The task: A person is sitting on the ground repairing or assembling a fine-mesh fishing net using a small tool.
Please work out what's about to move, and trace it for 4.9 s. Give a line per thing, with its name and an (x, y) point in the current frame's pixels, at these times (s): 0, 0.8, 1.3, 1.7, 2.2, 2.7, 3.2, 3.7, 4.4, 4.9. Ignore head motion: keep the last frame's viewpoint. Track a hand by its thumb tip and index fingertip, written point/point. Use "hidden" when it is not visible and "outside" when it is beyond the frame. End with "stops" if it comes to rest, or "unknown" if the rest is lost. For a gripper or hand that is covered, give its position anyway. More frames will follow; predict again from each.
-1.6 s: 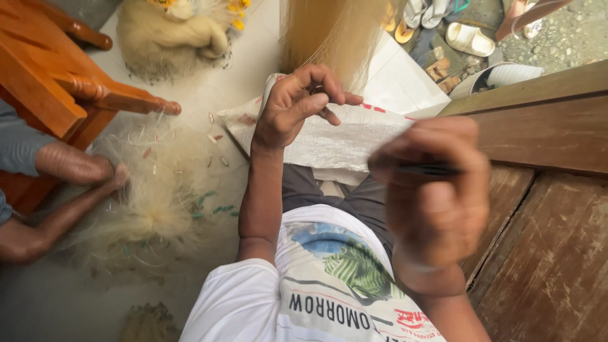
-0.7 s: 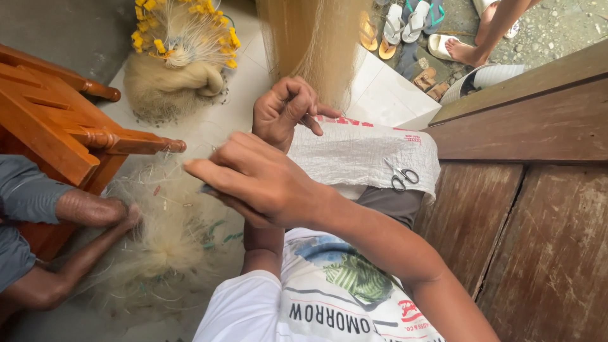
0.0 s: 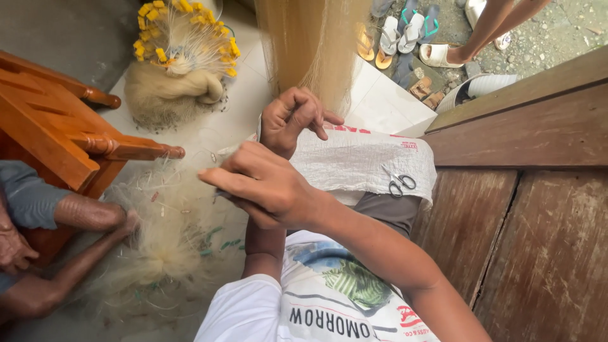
small dark netting needle: (224, 194) (347, 139) (342, 144) (332, 139) (304, 138) (348, 151) (331, 135) (325, 132) (322, 135) (307, 141)
golden fine-mesh fishing net: (312, 52) (299, 63) (295, 68) (293, 68) (294, 67) (291, 67) (295, 70) (288, 72) stops
left hand: (313, 102)/(315, 118) (301, 108)/(308, 125) (307, 115)/(312, 128) (305, 117)/(312, 127) (302, 115)/(310, 123) (299, 116)/(305, 124) (298, 118)/(304, 122) (291, 114)/(298, 117) (292, 115)/(298, 119) (301, 117)/(306, 119)
right hand: (228, 186)/(204, 176) (344, 136)/(341, 118) (338, 133)/(333, 132) (330, 134)/(333, 121) (286, 144)/(285, 141) (339, 144)/(340, 133) (329, 129)/(325, 127) (325, 126)/(320, 127) (321, 128)/(317, 126) (305, 132)/(296, 124)

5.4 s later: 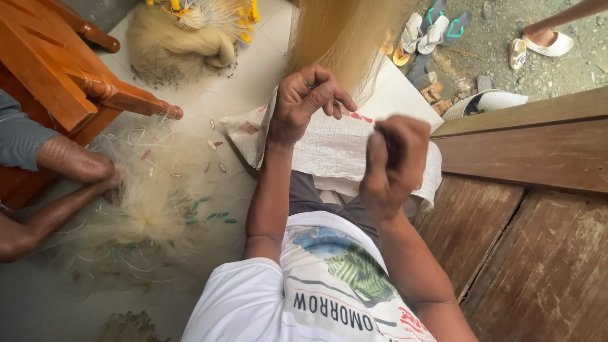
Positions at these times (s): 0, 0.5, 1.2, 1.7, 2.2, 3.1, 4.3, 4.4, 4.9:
small dark netting needle: (388, 143) (370, 133) (362, 144) (376, 147) (371, 153) (401, 170) (372, 95) (369, 98) (368, 104)
golden fine-mesh fishing net: (342, 40) (341, 43) (333, 47) (328, 49) (325, 50) (323, 54) (329, 51) stops
left hand: (332, 83)/(335, 96) (348, 105)/(338, 99) (342, 108)/(333, 100) (342, 110)/(334, 103) (342, 111)/(337, 105) (345, 123)/(342, 118) (337, 120)/(335, 112) stops
right hand: (377, 133)/(381, 122) (350, 126)/(352, 122) (345, 142)/(345, 145) (360, 146)/(360, 148) (355, 152)/(354, 154) (383, 168)/(382, 168) (394, 104)/(370, 87) (387, 102)/(364, 87) (380, 98)/(373, 100)

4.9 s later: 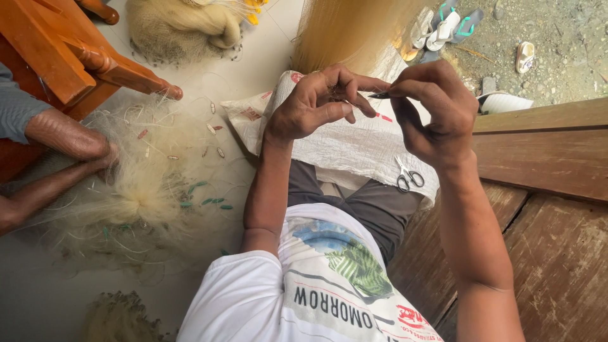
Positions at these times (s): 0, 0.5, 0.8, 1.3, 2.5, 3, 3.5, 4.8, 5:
small dark netting needle: (388, 95) (373, 92) (336, 122) (288, 181) (410, 105) (462, 105) (409, 111) (395, 141) (406, 131)
golden fine-mesh fishing net: (351, 34) (350, 32) (350, 29) (361, 29) (363, 34) (369, 29) (382, 25) (375, 28) (369, 28)
left hand: (352, 109)/(350, 102) (350, 96)/(352, 93) (349, 93)/(353, 94) (354, 97)/(356, 94) (357, 95)/(358, 97) (349, 88)/(350, 92) (361, 98)/(361, 100) (356, 111)/(354, 111) (354, 110)/(346, 102)
right hand: (401, 90)/(394, 91) (372, 93)/(364, 71) (308, 148)/(323, 155) (287, 192)/(256, 188) (425, 92)/(434, 70) (481, 90)/(474, 73) (384, 106)/(383, 102) (376, 135)/(373, 133) (393, 120)/(388, 118)

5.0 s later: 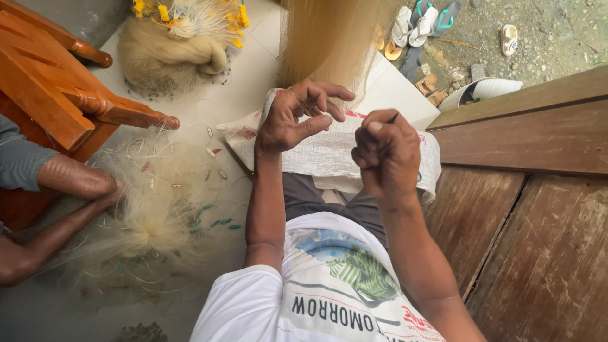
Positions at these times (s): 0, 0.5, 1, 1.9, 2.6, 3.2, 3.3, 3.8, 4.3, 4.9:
small dark netting needle: (386, 133) (373, 93) (370, 96) (372, 91) (377, 81) (325, 72) (336, 66) (331, 48) (253, 19) (421, 81)
golden fine-mesh fishing net: (334, 44) (327, 40) (331, 44) (333, 40) (339, 44) (348, 22) (346, 19) (353, 6) (371, 12) (355, 38)
left hand: (333, 120)/(325, 114) (328, 106)/(312, 105) (329, 113)/(316, 108) (319, 95)/(307, 98) (331, 101)/(335, 98) (331, 87)/(325, 108) (332, 83)/(327, 98) (353, 100)/(338, 94) (352, 93)/(343, 87) (333, 73)/(333, 104)
right hand: (372, 124)/(367, 122) (355, 93)/(349, 90) (352, 93)/(344, 90) (354, 96)/(349, 103) (354, 84)/(356, 95) (330, 87)/(340, 91) (334, 74)/(340, 83) (323, 63)/(330, 67) (264, 33)/(232, 41) (415, 76)/(406, 62)

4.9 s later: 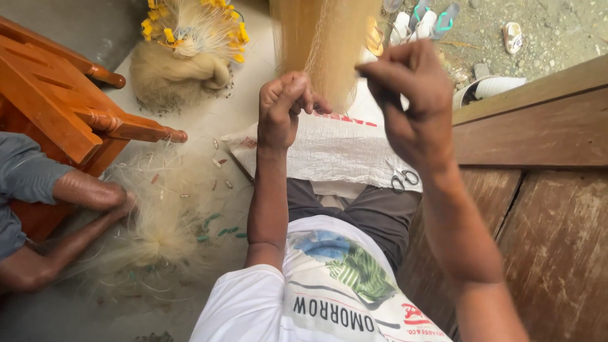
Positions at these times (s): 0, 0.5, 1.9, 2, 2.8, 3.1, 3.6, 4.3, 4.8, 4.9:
small dark netting needle: (378, 82) (344, 108) (345, 113) (345, 113) (339, 112) (341, 112) (335, 108) (331, 92) (410, 86) (412, 101)
left hand: (303, 79)/(308, 108) (305, 85)/(312, 111) (304, 79)/(313, 105) (305, 79)/(314, 106) (308, 83)/(317, 111) (308, 82)/(317, 110) (309, 84)/(318, 111) (314, 81)/(321, 108) (311, 83)/(324, 107) (306, 87)/(310, 112)
right hand: (373, 78)/(360, 65) (341, 104)/(341, 105) (340, 106)/(335, 97) (339, 104)/(336, 94) (336, 104)/(333, 100) (336, 104)/(335, 99) (337, 104)/(333, 98) (321, 87)/(324, 67) (418, 84)/(421, 79) (395, 91)/(392, 90)

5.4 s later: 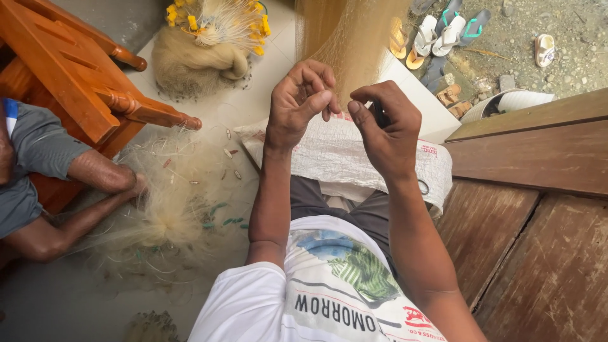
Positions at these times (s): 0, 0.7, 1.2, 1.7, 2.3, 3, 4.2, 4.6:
small dark netting needle: (379, 113) (365, 121) (355, 128) (366, 132) (354, 152) (356, 160) (384, 128) (383, 157)
golden fine-mesh fishing net: (346, 40) (335, 51) (333, 55) (331, 56) (328, 64) (314, 65) (340, 46) (322, 60)
left hand: (330, 93)/(321, 94) (325, 105)/(313, 110) (326, 114)/(314, 117) (324, 113)/(313, 115) (324, 122)/(315, 124) (296, 112)/(301, 118) (307, 81)/(316, 89) (311, 108)/(315, 121)
right hand: (350, 100)/(354, 100) (342, 114)/(342, 114) (330, 119)/(331, 121) (343, 123)/(341, 126) (332, 143)/(330, 144) (336, 149)/(333, 152) (360, 119)/(359, 118) (364, 144)/(365, 138)

